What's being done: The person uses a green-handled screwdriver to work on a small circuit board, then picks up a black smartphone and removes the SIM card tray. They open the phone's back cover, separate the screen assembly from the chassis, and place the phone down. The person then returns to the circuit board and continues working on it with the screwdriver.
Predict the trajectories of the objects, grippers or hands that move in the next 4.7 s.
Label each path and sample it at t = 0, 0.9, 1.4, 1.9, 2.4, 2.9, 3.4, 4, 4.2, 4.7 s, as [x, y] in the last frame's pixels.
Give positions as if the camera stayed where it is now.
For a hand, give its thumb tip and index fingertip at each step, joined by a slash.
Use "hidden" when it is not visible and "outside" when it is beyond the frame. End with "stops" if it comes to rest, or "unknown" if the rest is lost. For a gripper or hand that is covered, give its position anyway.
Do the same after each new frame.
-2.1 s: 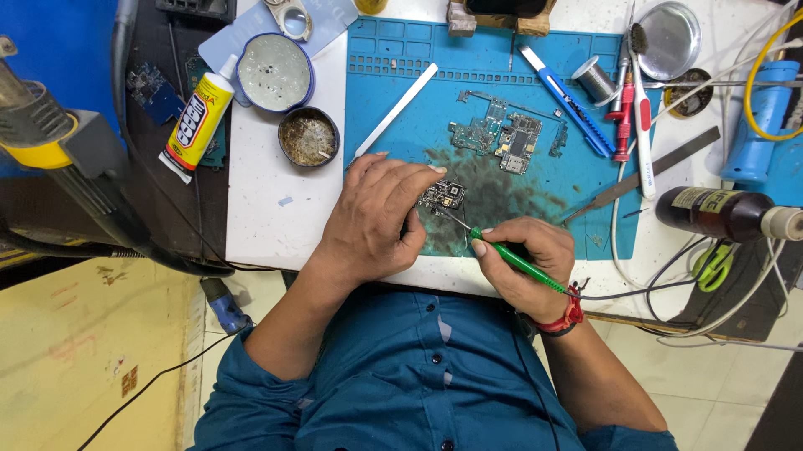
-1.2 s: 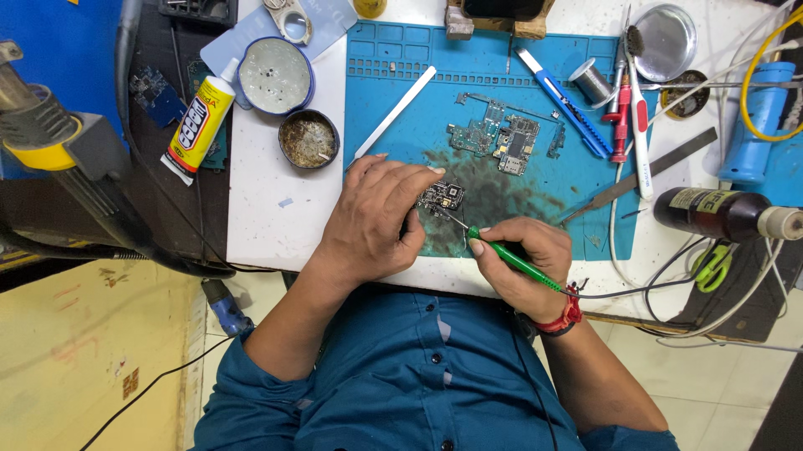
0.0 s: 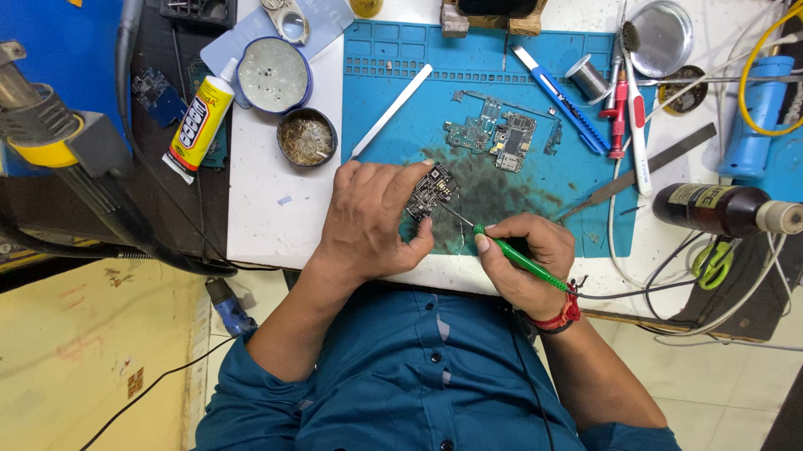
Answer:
green-handled screwdriver: [508, 251] [509, 251] [517, 246] [514, 246] [538, 239] [537, 259] [508, 266] [509, 255] stops
small black circuit board: [429, 193] [428, 193] [429, 190] [431, 196] [451, 201] [447, 231] [418, 242] [424, 225] [423, 221] [424, 217]
left hand: [425, 220]/[428, 162] [425, 220]/[428, 162] [425, 217]/[428, 160] [426, 225]/[422, 166] [447, 242]/[431, 186] [444, 265]/[433, 222] [415, 275]/[403, 229] [420, 260]/[408, 216] [418, 255]/[410, 211] [419, 252]/[409, 206]
right hand: [483, 236]/[493, 233] [482, 235]/[490, 232] [495, 231]/[504, 226] [501, 233]/[515, 223] [522, 231]/[531, 219] [520, 252]/[526, 236] [493, 255]/[498, 242] [491, 244]/[498, 232] [486, 245]/[495, 235] [482, 237]/[492, 232]

